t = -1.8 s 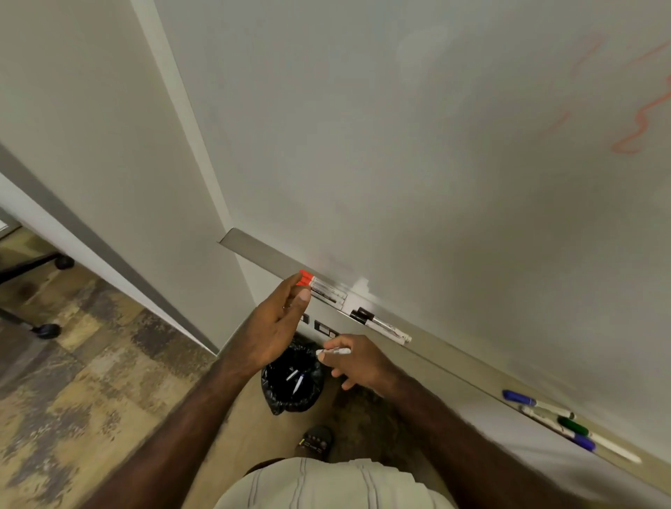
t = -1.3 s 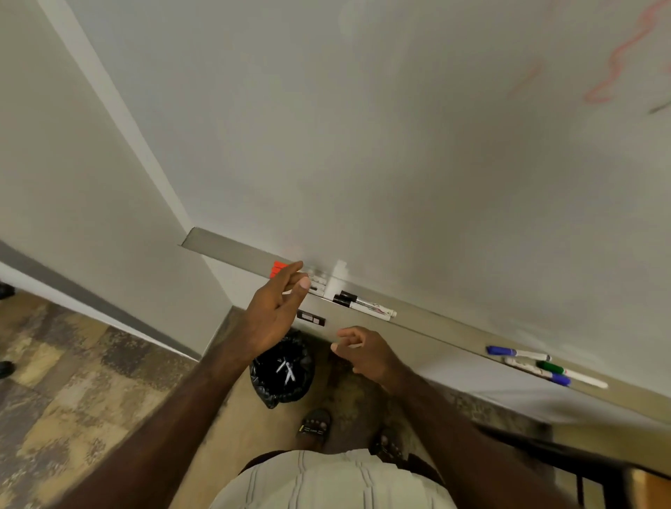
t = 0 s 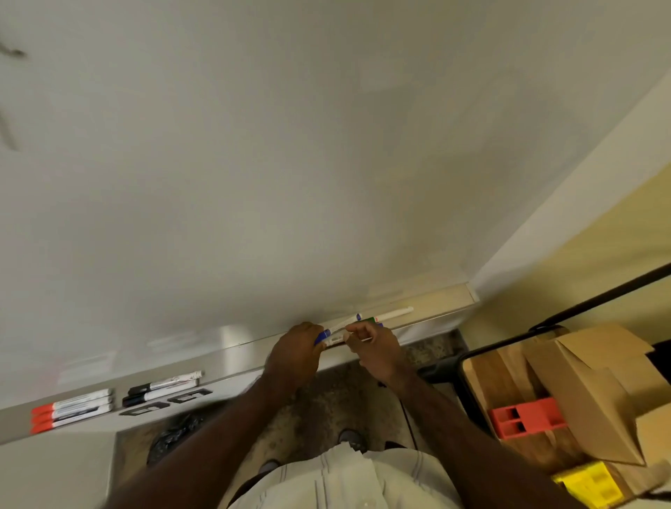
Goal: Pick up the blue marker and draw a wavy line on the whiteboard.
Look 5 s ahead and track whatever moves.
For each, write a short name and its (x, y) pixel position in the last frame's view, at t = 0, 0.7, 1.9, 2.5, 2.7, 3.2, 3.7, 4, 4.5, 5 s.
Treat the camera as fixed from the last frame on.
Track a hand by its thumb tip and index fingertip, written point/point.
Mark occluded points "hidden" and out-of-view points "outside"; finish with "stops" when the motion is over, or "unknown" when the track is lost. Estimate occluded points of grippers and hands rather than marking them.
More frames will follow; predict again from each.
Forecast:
blue marker with white barrel: (338, 326) (340, 324) (316, 368) (277, 370) (266, 377) (261, 384) (322, 309) (213, 276) hidden hidden
blue marker cap: (322, 336) (322, 333) (278, 366) (258, 364) (238, 376) (175, 382) (100, 389) outside hidden hidden
left hand: (323, 340)/(322, 334) (317, 344)/(319, 332) (293, 360)/(306, 367) (252, 350)/(279, 354) (265, 365)/(261, 369) (244, 375)/(260, 398) (118, 384)/(148, 337) outside unknown
right hand: (345, 333)/(347, 331) (359, 331)/(359, 331) (313, 341)/(293, 352) (280, 337)/(257, 343) (270, 340)/(245, 345) (259, 347)/(250, 368) (320, 278)/(292, 289) (214, 247)/(192, 241) outside unknown

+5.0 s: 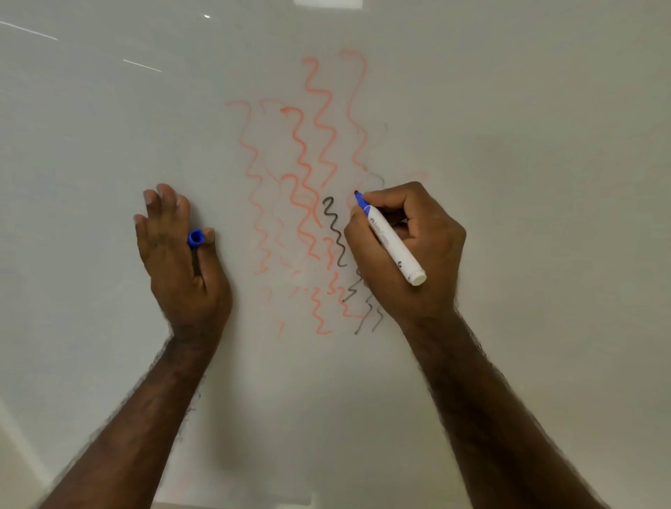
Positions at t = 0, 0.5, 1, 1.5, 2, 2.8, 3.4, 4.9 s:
blue marker with white barrel: (391, 239) (405, 291) (413, 335) (418, 303) (445, 322) (427, 357) (405, 381) (299, 458)
blue marker cap: (196, 238) (195, 240) (195, 242) (196, 243) (197, 245) (196, 248) (206, 274) (257, 475)
left hand: (197, 235)/(178, 204) (196, 237)/(175, 207) (197, 238)/(174, 212) (198, 240)/(177, 212) (200, 241)/(181, 214) (199, 244)/(179, 219) (209, 275)/(191, 247) (268, 479)/(271, 468)
right hand: (368, 211)/(373, 207) (382, 257)/(390, 255) (388, 301)/(395, 304) (391, 273)/(395, 271) (420, 288)/(425, 287) (412, 320)/(416, 322) (369, 362)/(377, 359) (293, 438)/(282, 459)

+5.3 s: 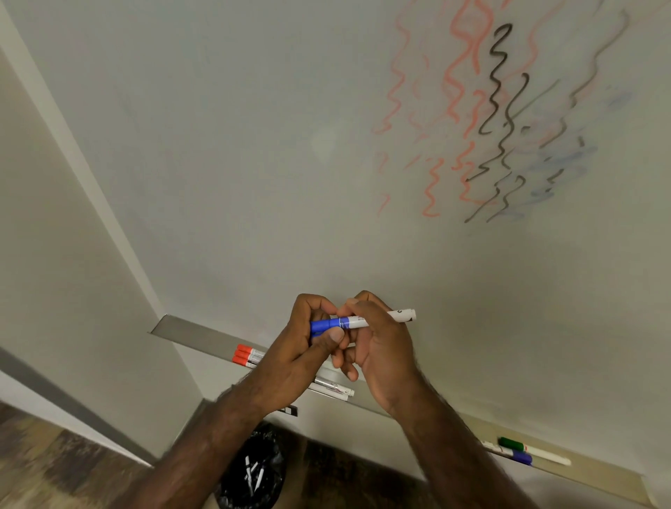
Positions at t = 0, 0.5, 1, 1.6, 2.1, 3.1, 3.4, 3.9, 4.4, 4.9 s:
blue marker with white barrel: (363, 321) (291, 346) (245, 413) (255, 453) hidden hidden hidden hidden hidden hidden
blue marker with silver and white barrel: (505, 451) (505, 451) (505, 451) (505, 451) (505, 451) (507, 453) (515, 440) (518, 427) (536, 417) (543, 399)
blue marker cap: (325, 325) (258, 355) (238, 406) hidden hidden hidden hidden hidden hidden hidden
blue marker cap: (522, 458) (522, 458) (522, 458) (522, 458) (522, 458) (522, 457) (531, 445) (510, 428) (488, 410) (465, 354)
left hand: (337, 328)/(334, 317) (270, 345)/(280, 338) (220, 360)/(228, 347) (309, 368)/(311, 357) (456, 416)/(454, 410) (487, 452)/(483, 446) (500, 441)/(495, 437) (528, 432)/(522, 429) (511, 423)/(515, 412) (492, 390)/(492, 405)
right hand: (348, 305)/(346, 326) (280, 335)/(278, 348) (230, 431)/(241, 409) (320, 419)/(325, 404) (465, 429)/(467, 422) (533, 465)/(536, 450) (530, 454)/(533, 432) (513, 427)/(511, 425) (511, 403)/(506, 406) (523, 375)/(517, 394)

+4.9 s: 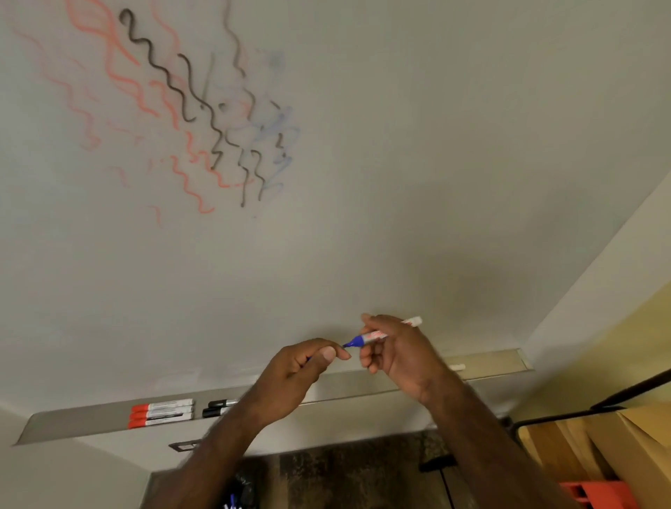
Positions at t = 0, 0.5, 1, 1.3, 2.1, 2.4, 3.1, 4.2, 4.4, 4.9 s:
blue marker with silver and white barrel: (382, 333) (355, 266) (269, 12) outside outside (301, 55) (288, 8) (282, 169) (250, 201) (188, 295)
blue marker cap: (307, 323) (243, 277) outside outside outside outside outside (18, 152) (56, 213) (106, 325)
left hand: (334, 346)/(345, 358) (240, 274)/(234, 237) outside outside outside outside outside (33, 160)/outside (69, 214)/(57, 183) (97, 331)/(126, 305)
right hand: (362, 319)/(361, 339) (331, 248)/(317, 253) outside outside outside (245, 26)/(255, 30) outside (234, 168)/(237, 156) (205, 210)/(202, 191) (154, 286)/(136, 302)

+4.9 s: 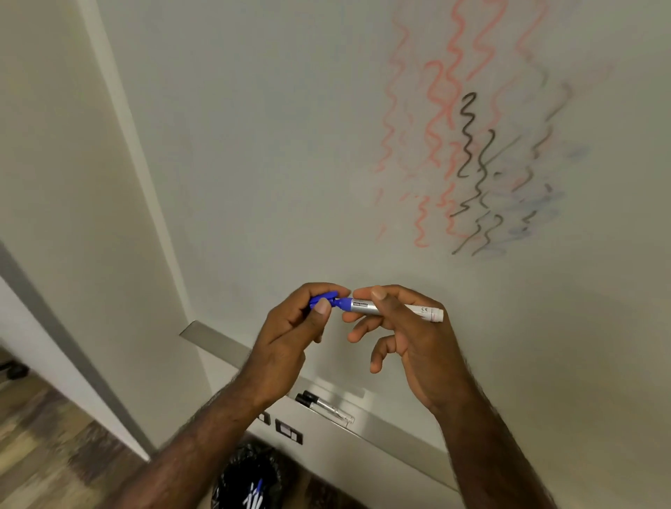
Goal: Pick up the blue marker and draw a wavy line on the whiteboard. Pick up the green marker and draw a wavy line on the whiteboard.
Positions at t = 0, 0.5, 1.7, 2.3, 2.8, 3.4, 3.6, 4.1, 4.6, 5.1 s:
blue marker with silver and white barrel: (386, 309) (330, 324) (226, 459) hidden hidden hidden hidden hidden hidden hidden
green marker with white barrel: hidden hidden outside outside outside outside outside outside outside (580, 477)
blue marker cap: (323, 300) (285, 327) hidden hidden hidden hidden hidden hidden hidden hidden
green marker cap: hidden hidden (506, 497) (506, 497) (516, 503) outside outside outside (567, 491) (519, 440)
left hand: (322, 304)/(346, 294) (308, 342)/(306, 303) (230, 367)/(229, 343) (351, 388)/(355, 368) (481, 468)/(480, 461) outside/(521, 506) outside outside (574, 495)/(581, 489) (532, 449)/(540, 452)
right hand: (380, 293)/(355, 295) (316, 299)/(302, 317) (233, 426)/(252, 410) (352, 430)/(354, 425) (490, 473)/(492, 471) outside outside outside (611, 482)/(582, 507) (584, 443)/(554, 453)

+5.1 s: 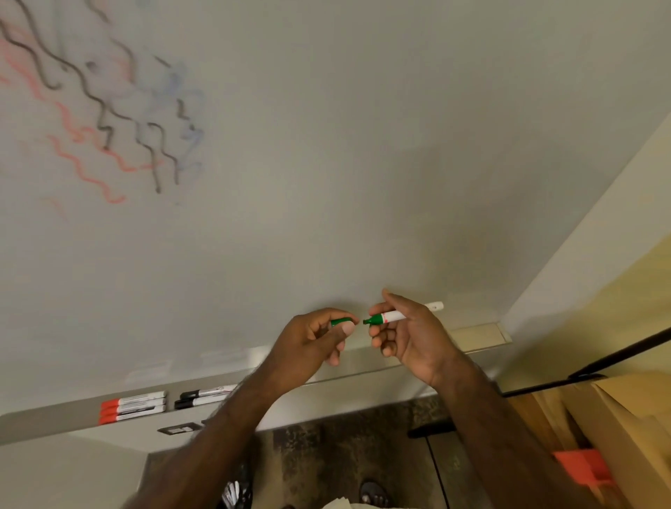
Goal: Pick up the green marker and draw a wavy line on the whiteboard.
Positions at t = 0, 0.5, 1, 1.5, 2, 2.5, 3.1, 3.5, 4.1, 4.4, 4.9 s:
green marker with white barrel: (402, 314) (357, 272) (196, 78) outside (150, 13) (184, 89) (170, 36) (218, 13) (176, 178) (140, 234) (129, 291)
green marker cap: (341, 322) (247, 271) outside outside outside outside outside outside outside outside (33, 338)
left hand: (348, 324)/(357, 321) (243, 276)/(252, 246) outside outside outside outside outside outside outside outside/(9, 251) (30, 345)/(67, 324)
right hand: (384, 292)/(369, 314) (320, 249)/(310, 268) (67, 32)/(64, 20) outside outside (95, 21)/(92, 7) outside outside (76, 183)/(89, 167) (62, 222)/(60, 233) (71, 284)/(57, 314)

